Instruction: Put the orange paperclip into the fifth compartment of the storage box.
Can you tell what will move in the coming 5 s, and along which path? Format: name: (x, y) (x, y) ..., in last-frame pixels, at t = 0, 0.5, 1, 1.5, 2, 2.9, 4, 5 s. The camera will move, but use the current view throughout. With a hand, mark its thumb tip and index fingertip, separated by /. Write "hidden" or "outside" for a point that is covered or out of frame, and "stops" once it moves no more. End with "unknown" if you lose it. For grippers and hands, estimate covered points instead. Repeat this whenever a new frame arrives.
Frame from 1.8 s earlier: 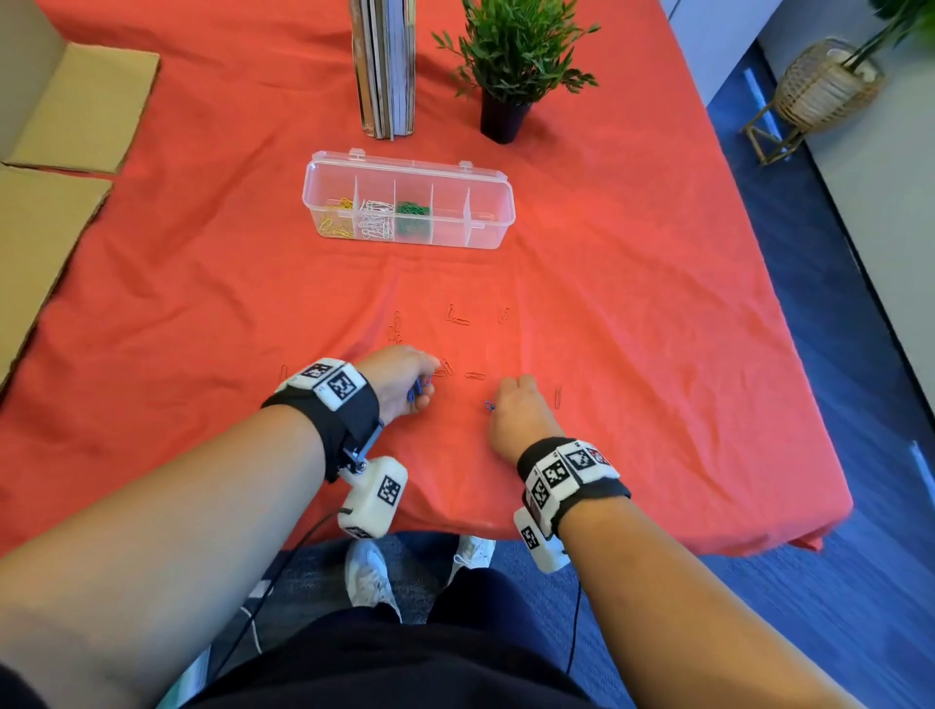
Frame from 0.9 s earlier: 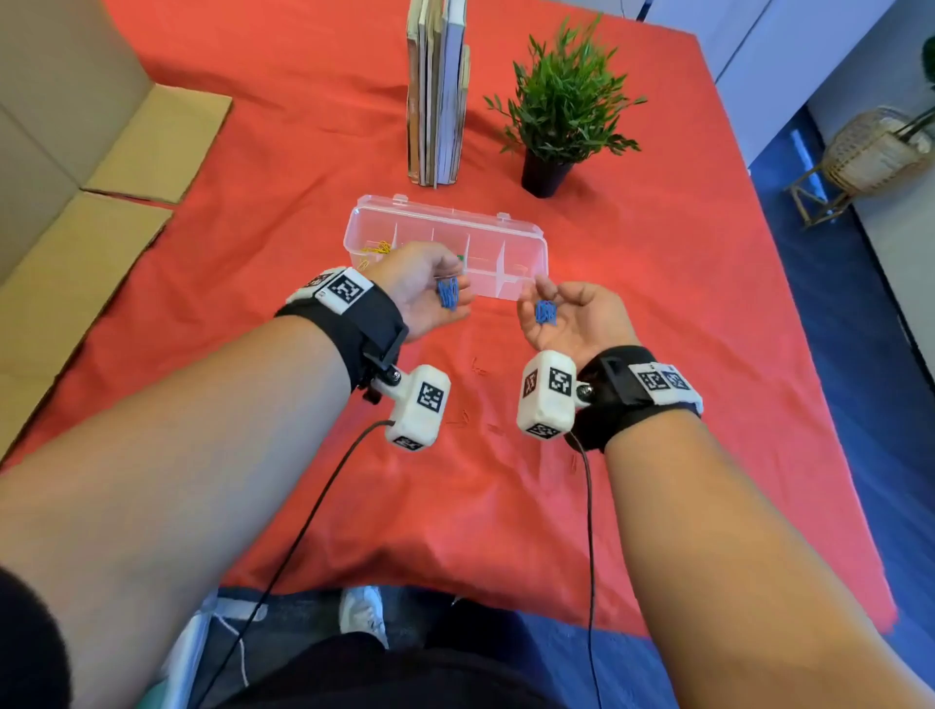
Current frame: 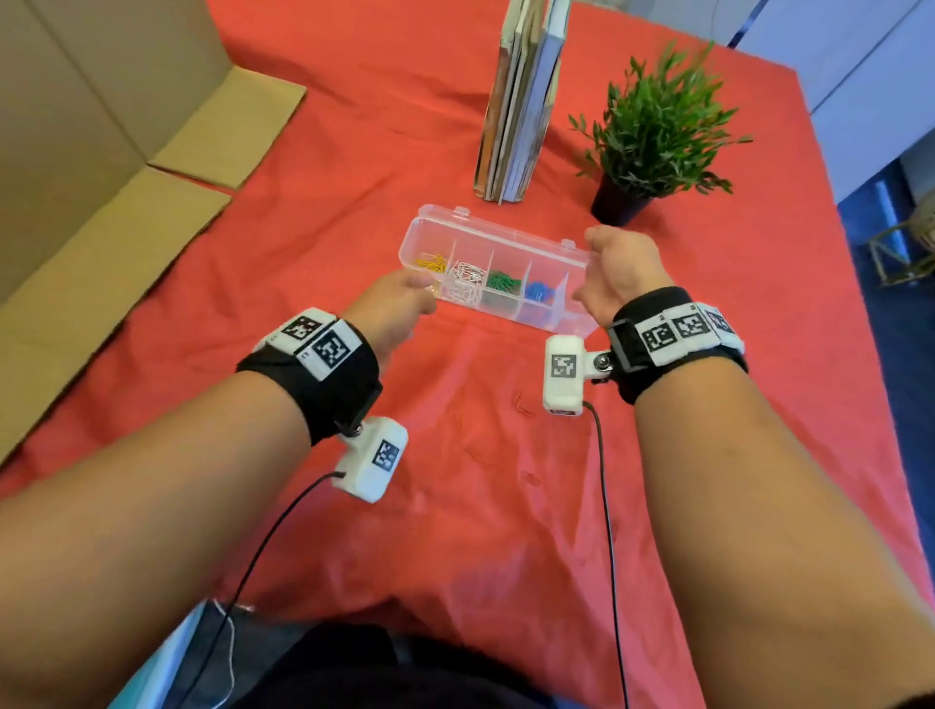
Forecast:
bunch of orange paperclips: (526, 471) (526, 471) (526, 471) (526, 471) (526, 471) (526, 471) (526, 471) (496, 468)
bunch of orange paperclips: (524, 407) (524, 407) (524, 407) (524, 407) (525, 406) hidden hidden (605, 474)
left hand: (438, 305)/(447, 284) (331, 400)/(346, 377) (333, 424)/(346, 412) (412, 402)/(430, 394) (467, 421)/(469, 383) (444, 405)/(465, 409) (445, 411)/(440, 410) (486, 465)/(486, 449)
right hand: (572, 241)/(571, 239) (545, 415)/(537, 408) (536, 478)/(536, 471) (583, 413)/(581, 417) (540, 404)/(534, 394) (592, 444)/(588, 424) (574, 464)/(569, 467) (592, 479)/(601, 480)

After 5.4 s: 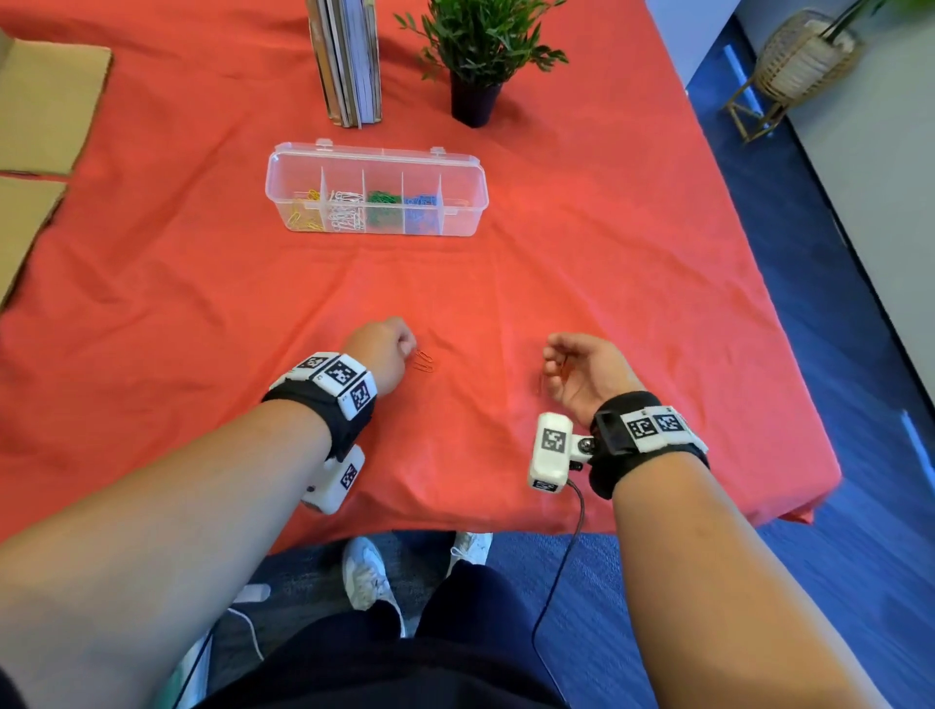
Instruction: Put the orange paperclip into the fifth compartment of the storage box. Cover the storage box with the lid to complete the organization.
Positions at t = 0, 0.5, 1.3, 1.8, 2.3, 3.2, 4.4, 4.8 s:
bunch of orange paperclips: (421, 361) hidden hidden hidden hidden hidden (464, 190) (458, 203)
left hand: (401, 345)/(411, 348) (427, 349)/(430, 342) (388, 317)/(397, 330) (358, 288)/(370, 277) (335, 244)/(338, 248) (291, 240)/(300, 226) (463, 136)/(474, 146) (461, 131)/(463, 140)
right hand: (559, 342)/(553, 346) (532, 370)/(537, 376) (448, 325)/(445, 326) (428, 357)/(421, 344) (463, 352)/(452, 339) (523, 207)/(512, 186) (512, 196)/(500, 180) (484, 198)/(480, 191)

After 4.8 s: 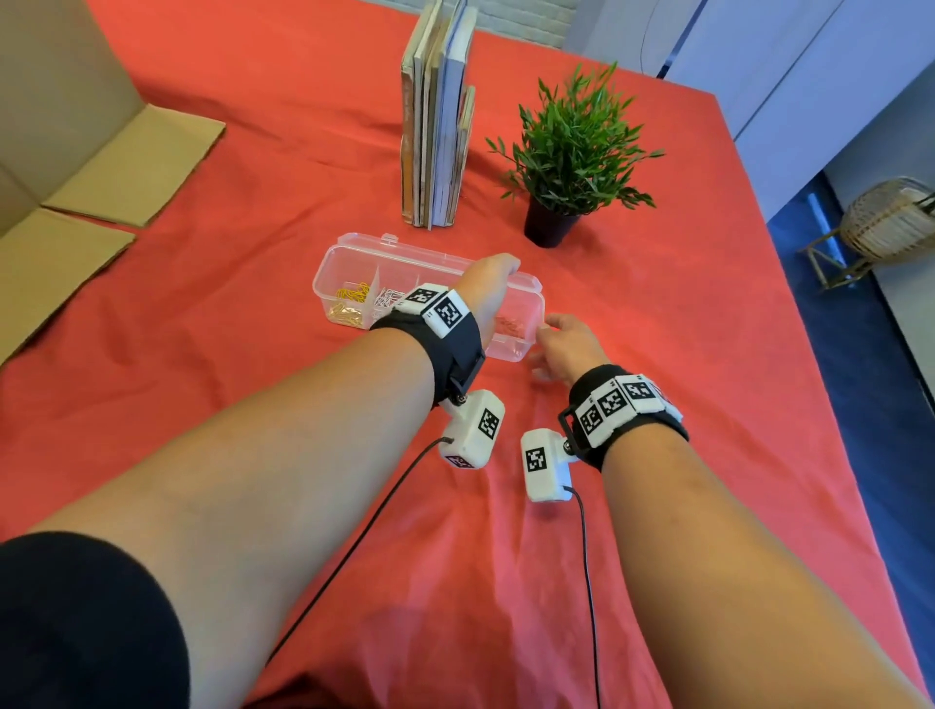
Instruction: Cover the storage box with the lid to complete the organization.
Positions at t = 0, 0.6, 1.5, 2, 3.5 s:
clear plastic storage box with hinged lid: (427, 297) (417, 334) (403, 350) (399, 350) (419, 325)
bunch of orange paperclips: (508, 327) (502, 364) (494, 374) hidden hidden
left hand: (525, 268)/(525, 277) (294, 313)/(299, 291) (240, 255)/(300, 305) (293, 337)/(308, 312) (300, 326)/(319, 293)
right hand: (537, 331)/(535, 319) (541, 376)/(527, 373) (576, 303)/(529, 323) (468, 399)/(491, 337) (523, 361)/(523, 338)

